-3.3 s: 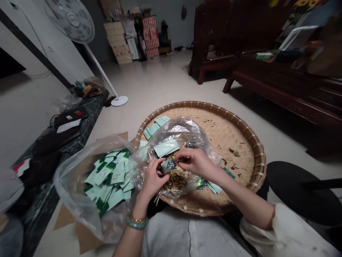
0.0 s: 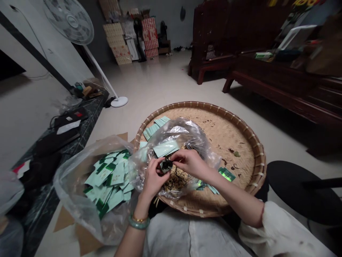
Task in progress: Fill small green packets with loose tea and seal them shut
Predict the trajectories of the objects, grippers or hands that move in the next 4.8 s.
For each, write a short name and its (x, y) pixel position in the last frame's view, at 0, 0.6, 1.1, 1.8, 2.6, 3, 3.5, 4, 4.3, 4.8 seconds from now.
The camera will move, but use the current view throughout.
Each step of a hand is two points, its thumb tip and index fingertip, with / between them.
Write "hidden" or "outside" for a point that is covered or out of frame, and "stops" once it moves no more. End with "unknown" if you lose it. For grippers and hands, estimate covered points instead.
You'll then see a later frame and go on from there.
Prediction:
small green tea packet: (165, 166) (166, 168) (172, 165) (179, 167) (172, 178) (173, 181) (176, 176) (178, 178) (175, 170) (174, 173)
left hand: (168, 171)/(166, 159) (168, 172)/(167, 161) (171, 175)/(168, 161) (171, 173)/(170, 174) (172, 176)/(174, 178) (172, 177)/(175, 176) (176, 171)/(175, 168) (176, 164)/(174, 167) (183, 176)/(179, 168) (173, 174)/(178, 165)
right hand: (174, 163)/(169, 163) (174, 166)/(163, 168) (177, 167)/(176, 169) (176, 158)/(187, 168) (179, 189)/(183, 190) (184, 198)/(179, 174) (177, 167)/(184, 170) (176, 163)/(185, 169) (179, 163)/(180, 165) (181, 172)/(182, 173)

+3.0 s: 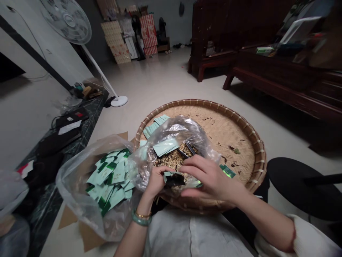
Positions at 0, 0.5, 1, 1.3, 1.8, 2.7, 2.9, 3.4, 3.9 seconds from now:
small green tea packet: (173, 179) (175, 174) (178, 176) (175, 168) (173, 171) (172, 171) (172, 172) (169, 170) (174, 173)
left hand: (172, 175)/(175, 174) (175, 169)/(175, 167) (176, 163)/(174, 165) (182, 174)/(179, 166) (172, 172)/(177, 163) (174, 173)/(175, 162) (173, 174)/(174, 162) (173, 173)/(171, 163) (179, 180)/(177, 168)
right hand: (183, 195)/(178, 172) (177, 165)/(183, 168) (176, 161)/(185, 167) (178, 161)/(180, 164) (180, 170)/(181, 171) (182, 169)/(182, 170) (184, 170)/(182, 171) (184, 169)/(178, 157) (182, 169)/(184, 170)

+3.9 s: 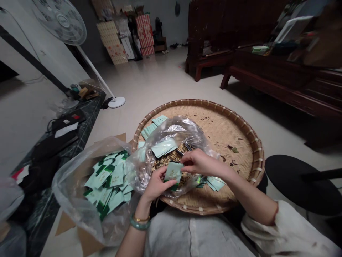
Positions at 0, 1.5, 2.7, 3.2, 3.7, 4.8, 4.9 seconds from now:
black handheld heat sealer: hidden (188, 155) (180, 161) (180, 161) (181, 161) (183, 156) (187, 152)
left hand: (178, 181)/(176, 169) (179, 172)/(175, 169) (180, 173)/(176, 172) (171, 165)/(174, 173) (169, 165)/(173, 173) stops
right hand: (181, 170)/(183, 171) (187, 159)/(186, 148) (179, 163)/(177, 160) (179, 162)/(178, 164) (181, 163)/(180, 161) (183, 158)/(183, 160) (186, 155)/(187, 153)

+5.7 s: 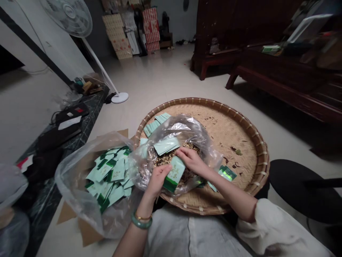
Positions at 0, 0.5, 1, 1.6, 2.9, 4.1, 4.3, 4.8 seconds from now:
small green tea packet: (167, 145) (164, 148) (162, 151) (174, 168) (171, 171) (172, 162) stops
left hand: (170, 165)/(172, 169) (146, 160)/(151, 150) (156, 158)/(154, 154) (172, 167)/(170, 163) (168, 164)/(165, 162) (166, 162)/(165, 159) (162, 160)/(164, 157) (169, 166)/(164, 152)
right hand: (176, 152)/(177, 159) (162, 152)/(158, 145) (166, 151)/(163, 151) (178, 160)/(169, 151) (179, 163)/(175, 150) unknown

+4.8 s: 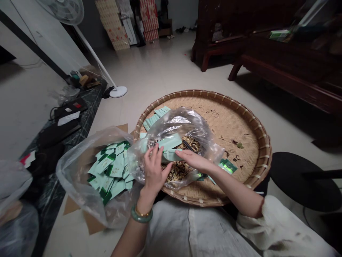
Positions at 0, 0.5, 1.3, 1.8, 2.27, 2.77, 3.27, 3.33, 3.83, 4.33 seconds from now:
small green tea packet: (170, 155) (164, 157) (158, 154) (160, 156) (165, 156) (167, 158) (165, 158) (165, 158) (159, 159) (151, 156)
left hand: (169, 160)/(163, 146) (165, 160)/(164, 150) (161, 159)/(154, 150) (164, 161)/(158, 150) (166, 161)/(164, 150) (169, 162)/(167, 151) (167, 163)/(165, 151) (167, 163)/(164, 151) (161, 162)/(158, 151) (154, 158)/(150, 147)
right hand: (174, 151)/(171, 160) (178, 144)/(171, 150) (171, 170)/(165, 163) (176, 165)/(170, 160) (181, 155)/(175, 150) (178, 155)/(166, 152) (180, 150)/(174, 149) (181, 150)/(176, 149) (186, 163)/(178, 163) (164, 177)/(157, 169)

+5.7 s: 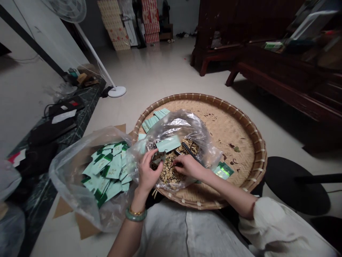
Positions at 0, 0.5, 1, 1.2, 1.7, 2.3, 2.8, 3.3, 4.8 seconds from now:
small green tea packet: (158, 158) (162, 160) (160, 160) (161, 160) (162, 160) (161, 161) (162, 160) (168, 155) (175, 156)
left hand: (160, 161)/(158, 150) (165, 162)/(164, 150) (165, 162)/(162, 150) (165, 162)/(162, 149) (165, 162)/(163, 150) (165, 163)/(163, 150) (166, 162)/(165, 150) (171, 165)/(166, 148) (175, 169)/(174, 171)
right hand: (177, 168)/(173, 167) (176, 158)/(171, 157) (168, 161)/(162, 161) (172, 154)/(165, 147) (170, 157)/(162, 154) (166, 156)/(164, 157) (167, 157)/(165, 158) (173, 153)/(175, 157) (177, 159)/(180, 142)

